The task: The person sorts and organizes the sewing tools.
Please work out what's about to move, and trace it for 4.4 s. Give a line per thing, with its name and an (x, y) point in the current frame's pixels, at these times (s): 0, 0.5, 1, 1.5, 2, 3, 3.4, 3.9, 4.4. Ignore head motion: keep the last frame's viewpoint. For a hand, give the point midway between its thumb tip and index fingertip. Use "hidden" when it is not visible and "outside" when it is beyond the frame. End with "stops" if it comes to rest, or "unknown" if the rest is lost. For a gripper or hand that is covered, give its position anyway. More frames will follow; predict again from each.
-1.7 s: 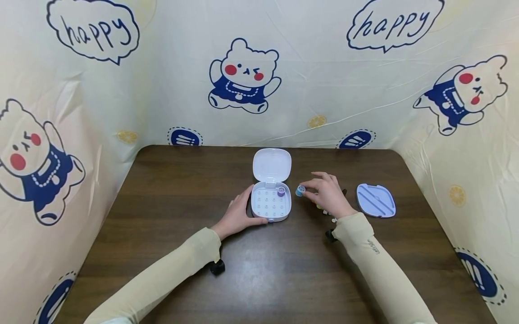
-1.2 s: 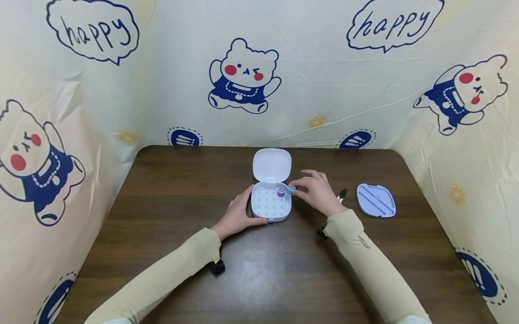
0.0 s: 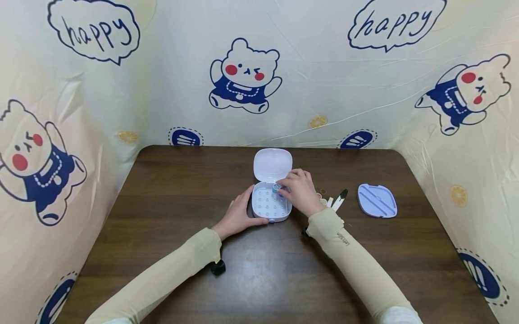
right hand: (269, 189) (268, 190) (269, 191) (269, 191) (268, 191) (288, 191) (300, 195) (313, 201) (316, 203)

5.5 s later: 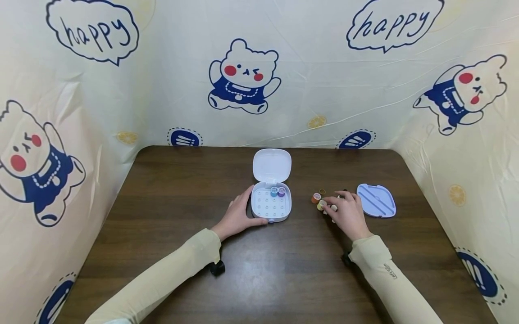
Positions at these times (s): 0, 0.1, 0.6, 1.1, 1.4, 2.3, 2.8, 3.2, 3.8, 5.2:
yellow thread spool: (321, 204) (321, 204) (317, 203) (308, 198) (301, 197) (288, 194) (278, 191) (271, 189) stops
right hand: (317, 204) (316, 204) (312, 203) (301, 198) (294, 196) (281, 193) (271, 190) (263, 188) stops

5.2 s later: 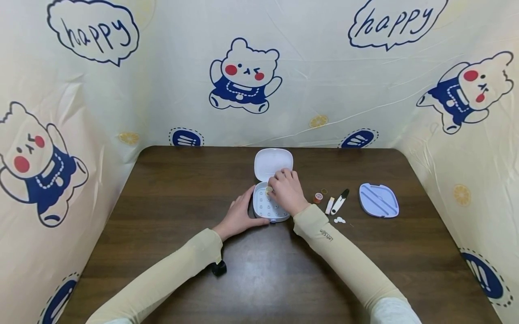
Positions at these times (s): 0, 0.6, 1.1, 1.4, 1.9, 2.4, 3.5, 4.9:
orange thread spool: (318, 198) (318, 198) hidden hidden hidden (318, 198) (315, 198) (306, 194)
right hand: (262, 190) (267, 188) (277, 189) (287, 190) (301, 192) (310, 195) (309, 198) (301, 194)

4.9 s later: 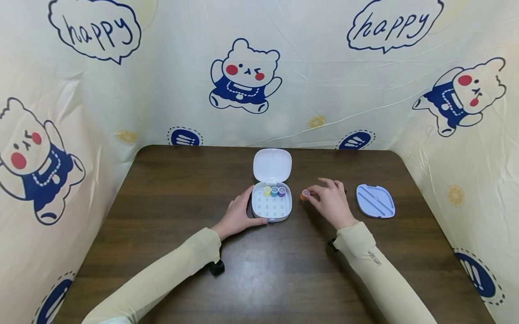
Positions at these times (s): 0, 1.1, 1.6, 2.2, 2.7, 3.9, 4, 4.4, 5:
orange thread spool: (305, 194) (289, 192) (282, 191) (270, 190) (263, 188) stops
right hand: (299, 194) (283, 193) (275, 191) (264, 190) (256, 188) stops

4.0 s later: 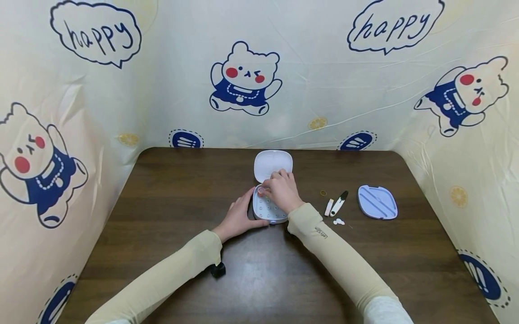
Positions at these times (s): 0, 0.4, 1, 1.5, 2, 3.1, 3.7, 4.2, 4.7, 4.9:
right hand: (254, 191) (253, 192) (255, 192) (260, 189) (272, 190) (310, 194) (335, 196) (359, 198) (372, 203) (373, 204)

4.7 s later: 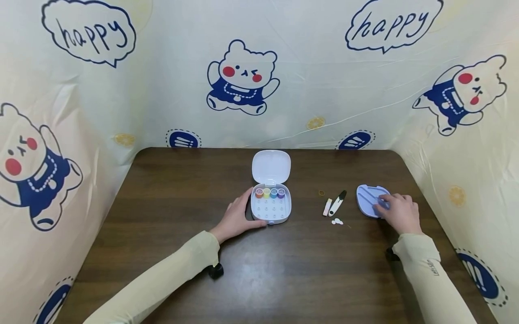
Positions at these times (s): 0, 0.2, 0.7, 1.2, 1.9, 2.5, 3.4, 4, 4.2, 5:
lavender plastic insert tray: (375, 202) (375, 201) (376, 202) (376, 203) (373, 202) (367, 200) (355, 200) (343, 200) (338, 199) (320, 198)
right hand: (370, 203) (372, 204) (371, 205) (371, 206) (369, 205) (363, 203) (351, 204) (340, 202) (335, 201) (317, 199)

